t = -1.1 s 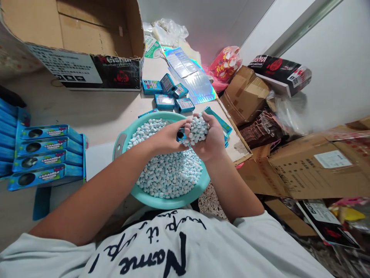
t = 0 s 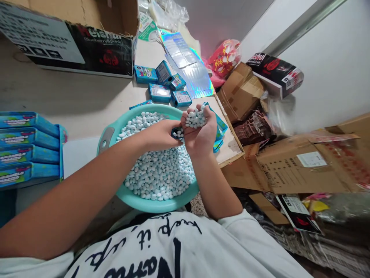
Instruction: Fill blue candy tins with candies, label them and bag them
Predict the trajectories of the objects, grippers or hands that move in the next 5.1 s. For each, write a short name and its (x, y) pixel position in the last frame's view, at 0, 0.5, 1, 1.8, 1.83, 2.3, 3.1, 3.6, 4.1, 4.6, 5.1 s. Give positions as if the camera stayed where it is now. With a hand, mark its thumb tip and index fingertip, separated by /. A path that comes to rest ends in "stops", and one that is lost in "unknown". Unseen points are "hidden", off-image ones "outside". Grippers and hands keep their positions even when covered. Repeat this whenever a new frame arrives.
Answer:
blue candy tin: (177, 134) (176, 134) (175, 133) (176, 130) (176, 130) (181, 131) (172, 140) (171, 140) (180, 134) stops
handful of pale blue candies: (195, 119) (194, 120) (186, 125) (185, 126) (186, 127) hidden hidden hidden hidden hidden hidden
left hand: (182, 143)/(189, 134) (183, 144)/(186, 136) (184, 143)/(185, 138) (183, 140)/(188, 129) (183, 140)/(188, 129) (188, 131)/(184, 129) (182, 134)/(183, 129) (185, 134)/(184, 132) (188, 144)/(186, 121) (179, 142)/(183, 132) (181, 144)/(182, 139)
right hand: (205, 103)/(197, 108) (206, 104)/(196, 110) (203, 104)/(194, 112) (204, 103)/(191, 111) (205, 104)/(190, 111) (201, 114)/(186, 108) (184, 133)/(178, 131) (183, 132)/(185, 117) (186, 152)/(185, 149) (161, 172)/(164, 159) (188, 135)/(183, 139)

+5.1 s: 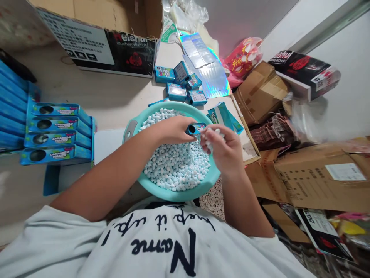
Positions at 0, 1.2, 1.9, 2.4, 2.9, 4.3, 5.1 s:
blue candy tin: (196, 130) (193, 132) (191, 133) (192, 132) (195, 132) (112, 141) (112, 141)
handful of pale blue candies: (213, 137) (201, 123) (194, 130) hidden hidden hidden hidden
left hand: (197, 139)/(197, 135) (194, 142)/(192, 135) (193, 144)/(194, 138) (195, 145)/(184, 137) (194, 140)/(189, 141) (113, 147)/(90, 114) (42, 145)/(22, 131)
right hand: (206, 129)/(200, 134) (212, 104)/(205, 112) (207, 115)/(201, 117) (226, 114)/(190, 111) (193, 130)/(188, 132) (169, 180)/(159, 165) (174, 167)/(167, 165)

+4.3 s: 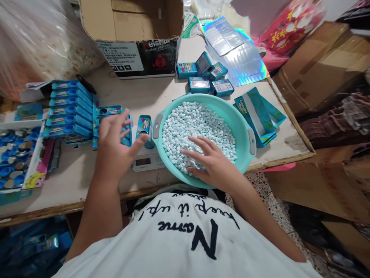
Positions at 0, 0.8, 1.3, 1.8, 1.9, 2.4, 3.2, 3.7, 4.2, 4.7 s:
left hand: (145, 134)/(129, 110) (102, 135)/(92, 127) (105, 134)/(106, 129) (84, 128)/(74, 111) (81, 117)/(70, 97) (105, 117)/(99, 102) (82, 109)/(85, 104) (73, 111)/(77, 103) (75, 112)/(77, 102) (81, 120)/(78, 104)
right hand: (191, 166)/(182, 152) (196, 155)/(189, 154) (198, 151)/(194, 148) (197, 150)/(194, 147) (197, 148)/(194, 145) (143, 125)/(140, 123) (145, 135)/(133, 134) (176, 152)/(173, 146) (184, 151)/(181, 154) (148, 137)/(145, 140)

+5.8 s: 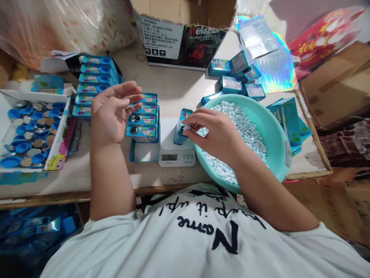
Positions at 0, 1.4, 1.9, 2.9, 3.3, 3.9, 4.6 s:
left hand: (130, 103)/(134, 86) (130, 95)/(137, 85) (131, 94)/(138, 88) (130, 95)/(139, 89) (131, 96)/(138, 88) (131, 95)/(137, 87) (183, 138)/(181, 91)
right hand: (187, 130)/(182, 128) (202, 135)/(208, 135) (206, 139)/(213, 142) (197, 127)/(190, 126) (212, 120)/(201, 121) (204, 125)/(201, 128) (209, 112)/(200, 112)

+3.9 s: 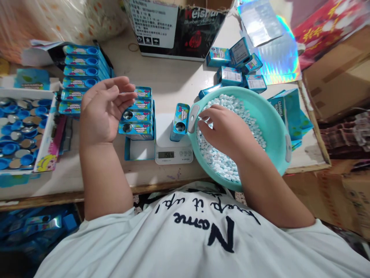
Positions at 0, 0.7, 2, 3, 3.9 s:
blue candy tin: (180, 121) (180, 121) (201, 109) (200, 112) (206, 104)
left hand: (119, 90)/(126, 81) (178, 136)/(174, 84) (212, 119)/(241, 73) (206, 128)/(236, 86) (211, 118)/(255, 54)
right hand: (200, 121)/(198, 124) (205, 107)/(196, 107) (235, 113)/(229, 111) (225, 123)/(220, 117) (239, 121)/(234, 106)

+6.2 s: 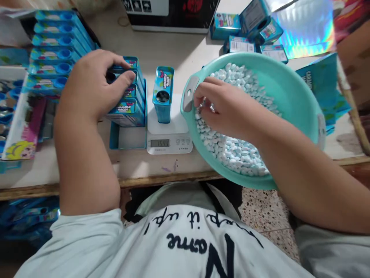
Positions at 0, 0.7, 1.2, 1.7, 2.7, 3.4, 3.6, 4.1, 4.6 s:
blue candy tin: (164, 92) (164, 92) (161, 106) (108, 110) (115, 115) stops
blue candy tin: (240, 46) (240, 46) (240, 46) (240, 46) (230, 50) (270, 52) (255, 58) (247, 63) (248, 74)
left hand: (140, 80)/(131, 67) (136, 78)/(128, 65) (117, 88)/(112, 64) (115, 91)/(113, 69) (145, 92)/(137, 72) (278, 81)/(255, 48) (262, 74)/(244, 50) (258, 78)/(240, 51) (242, 93)/(237, 67)
right hand: (202, 110)/(195, 110) (203, 101)/(200, 104) (160, 121)/(155, 107) (103, 134)/(99, 118) (220, 57)/(240, 33) (295, 81)/(245, 86) (215, 150)/(224, 110) (249, 103)/(238, 92) (239, 95)/(220, 106)

